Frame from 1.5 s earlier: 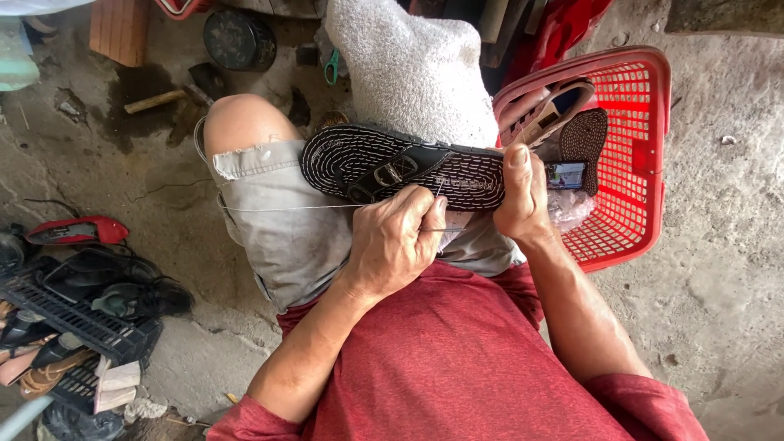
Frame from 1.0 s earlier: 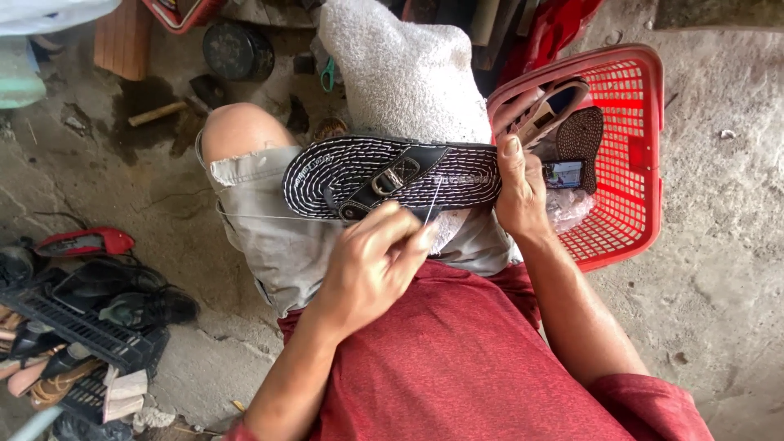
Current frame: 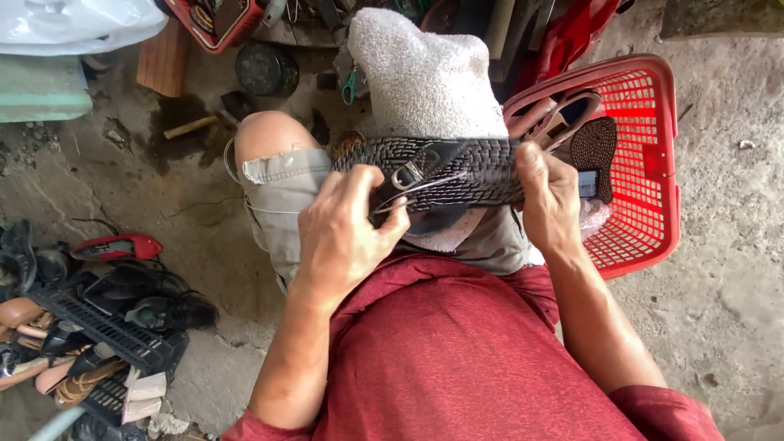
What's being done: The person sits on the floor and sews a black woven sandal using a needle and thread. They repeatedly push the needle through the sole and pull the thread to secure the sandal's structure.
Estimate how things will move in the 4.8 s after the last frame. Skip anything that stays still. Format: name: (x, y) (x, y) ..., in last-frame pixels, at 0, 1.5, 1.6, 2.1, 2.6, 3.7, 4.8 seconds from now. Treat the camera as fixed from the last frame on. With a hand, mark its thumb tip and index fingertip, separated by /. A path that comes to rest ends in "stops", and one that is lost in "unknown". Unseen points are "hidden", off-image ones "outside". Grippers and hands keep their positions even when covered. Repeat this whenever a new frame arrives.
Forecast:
black sandal with white stitching: (429, 174) (440, 187) (429, 196) (417, 208) (422, 198) (410, 206) (384, 226)
wooden-handled sewing awl needle: (382, 211) (388, 275) (392, 279) (391, 293) (357, 296) (365, 253) (341, 234)
white thread: (276, 211) (403, 221) (409, 223) (406, 240) (300, 249) (293, 237) (412, 199)
left hand: (403, 203)/(380, 185) (401, 264)/(400, 244) (414, 273)/(408, 254) (417, 290)/(402, 270) (385, 285)/(391, 284) (401, 231)/(372, 233) (354, 233)/(354, 223)
right hand: (523, 148)/(508, 191) (446, 255)/(443, 166) (456, 250)/(447, 160) (457, 253)/(450, 167) (489, 222)/(465, 156) (466, 218)/(436, 165) (447, 233)/(404, 186)

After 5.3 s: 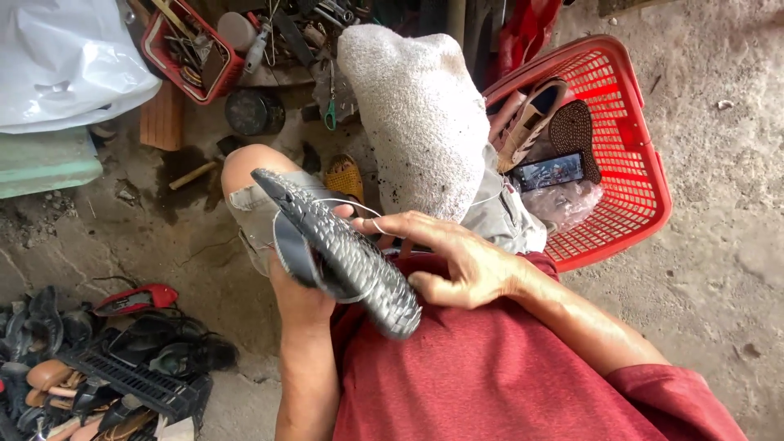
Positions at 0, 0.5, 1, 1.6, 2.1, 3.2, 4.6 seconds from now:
black sandal with white stitching: (341, 254) (354, 256) (386, 229) (455, 171) (451, 182) (491, 155) (484, 151)
wooden-handled sewing awl needle: hidden hidden hidden (343, 245) (378, 242) (242, 257) (383, 198)
white thread: (355, 208) (377, 207) (399, 258) (481, 162) (460, 195) (305, 203) hidden
left hand: (314, 221)/(318, 211) (342, 203)/(347, 192) (337, 232)/(343, 228) (373, 224)/(372, 213) (426, 224)/(433, 220) (235, 245)/(215, 225) (375, 223)/(387, 193)
right hand: (411, 276)/(365, 220) (395, 284)/(365, 230) (417, 253)/(398, 202) (460, 193)/(470, 224) (466, 204)/(468, 222) (494, 179)/(501, 172) (488, 168)/(491, 171)

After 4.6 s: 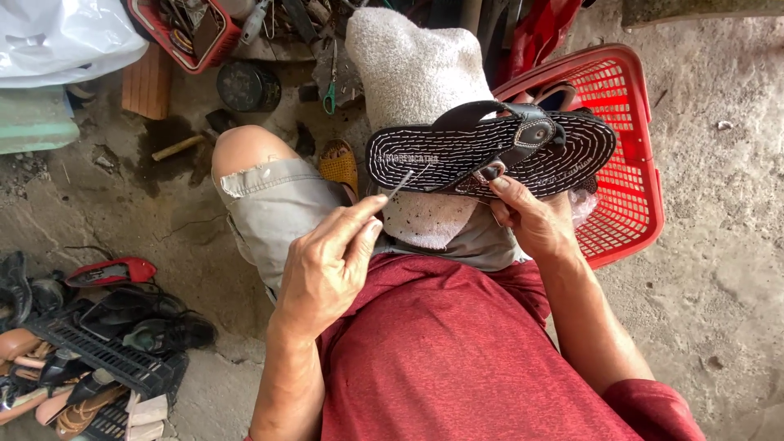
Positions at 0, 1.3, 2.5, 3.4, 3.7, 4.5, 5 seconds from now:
black sandal with white stitching: (492, 154) (495, 159) (363, 263) (379, 248) (375, 244) (380, 245) (384, 242)
wooden-handled sewing awl needle: (387, 198) (411, 186) hidden hidden hidden hidden hidden
left hand: (377, 224)/(392, 194) (397, 210)/(417, 182) (333, 238)/(330, 254) (333, 220)/(348, 227) (330, 217)/(341, 232) (345, 224)/(344, 229) (353, 229)/(330, 231)
right hand: (495, 173)/(497, 176) (491, 184)/(492, 191) (408, 264)/(383, 246) (415, 215)/(404, 199) (402, 235)/(400, 226) (409, 214)/(392, 175) (408, 212)/(381, 174)

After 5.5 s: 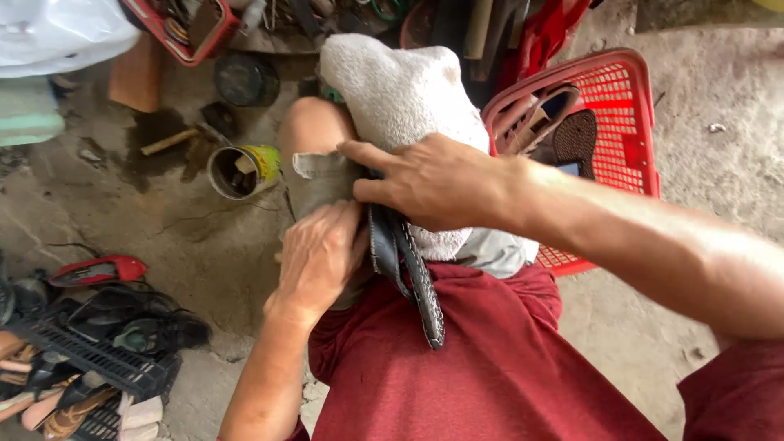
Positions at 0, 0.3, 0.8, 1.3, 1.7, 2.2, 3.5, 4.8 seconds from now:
black sandal with white stitching: (407, 260) (407, 257) (412, 242) (416, 237) (418, 238) (417, 238) (422, 234) (433, 236)
wooden-handled sewing awl needle: hidden hidden (342, 225) (321, 220) (343, 233) (304, 206) (385, 212) (407, 206)
white thread: (392, 210) (381, 212) (366, 216) (344, 215) (358, 223) hidden (472, 210) (406, 204)
left hand: (368, 223)/(356, 224) (375, 223)/(354, 227) (353, 225)/(335, 225) (324, 215)/(335, 221) (329, 232)/(342, 236) (366, 208)/(374, 211) (390, 209)/(387, 192) (385, 200)/(397, 189)
right hand: (398, 196)/(369, 192) (400, 180)/(387, 199) (413, 199)/(389, 197) (438, 196)/(391, 201) (440, 203)/(391, 202) (433, 201)/(389, 202) (553, 216)/(532, 217) (489, 264)/(512, 298)

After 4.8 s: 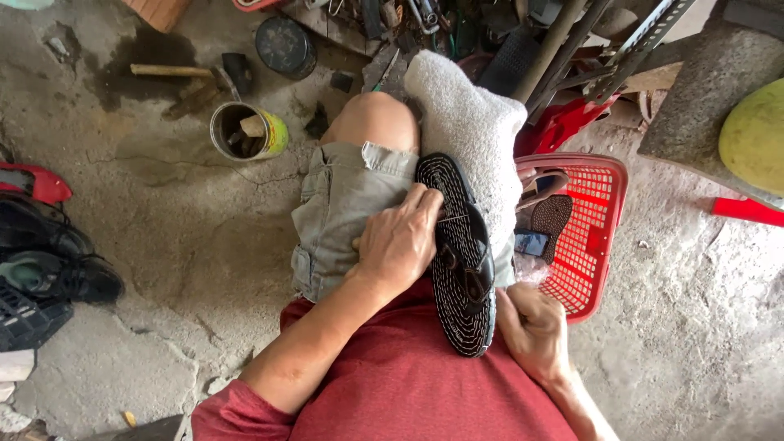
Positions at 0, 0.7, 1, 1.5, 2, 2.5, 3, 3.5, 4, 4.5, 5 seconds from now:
black sandal with white stitching: (457, 255) (502, 224) (509, 227) (507, 227) (507, 226) (507, 225) (509, 236) (465, 261) (425, 273) (421, 279) (419, 267)
wooden-handled sewing awl needle: (441, 220) (416, 212) (434, 214) (455, 221) (455, 218) (457, 218) (454, 213) hidden hidden hidden hidden
white thread: (456, 218) (457, 211) hidden hidden hidden hidden hidden hidden (573, 212) (438, 229) (461, 242)
left hand: (424, 208)/(435, 202) (399, 229)/(422, 206) (418, 238)/(435, 208) (435, 244)/(456, 227) (430, 238)/(458, 223) (428, 242)/(457, 224) (421, 237)/(454, 218) (406, 221)/(396, 236) (388, 230)/(404, 227) (391, 234)/(382, 248) (386, 233)/(398, 233)
right hand: (501, 295)/(514, 331) (571, 259)/(559, 253) (581, 257)/(568, 253) (580, 256)/(568, 256) (584, 256)/(570, 254) (584, 253)/(569, 250) (490, 279)/(516, 243) (455, 316)/(480, 252) (566, 226)/(572, 204) (458, 213)/(457, 215) (487, 263)/(467, 270)

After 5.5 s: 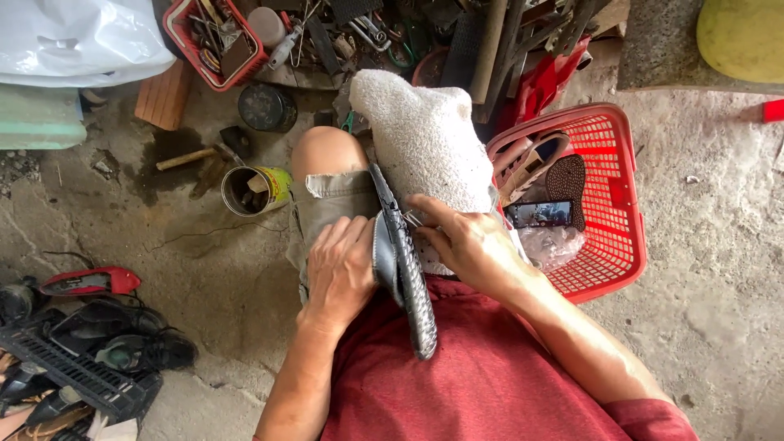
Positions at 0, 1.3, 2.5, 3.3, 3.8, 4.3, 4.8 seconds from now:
black sandal with white stitching: (401, 260) (402, 258) (451, 224) (461, 226) (462, 233) (418, 222) (398, 239)
wooden-handled sewing awl needle: hidden (353, 263) (395, 213) (398, 212) (409, 208) (317, 297) (119, 344)
white thread: (413, 219) (370, 225) (405, 204) (408, 203) (419, 200) (347, 236) (229, 266)
left hand: (379, 240)/(375, 253) (347, 258)/(335, 285) (398, 220)/(390, 222) (379, 221)/(393, 210) (384, 222)/(399, 218) (318, 265)/(339, 253) (113, 333)/(93, 324)
right hand: (430, 228)/(416, 206) (458, 303)/(464, 224) (498, 254)/(492, 258) (503, 274)/(524, 240) (504, 282)/(505, 251) (444, 263)/(448, 232) (447, 322)/(439, 241)

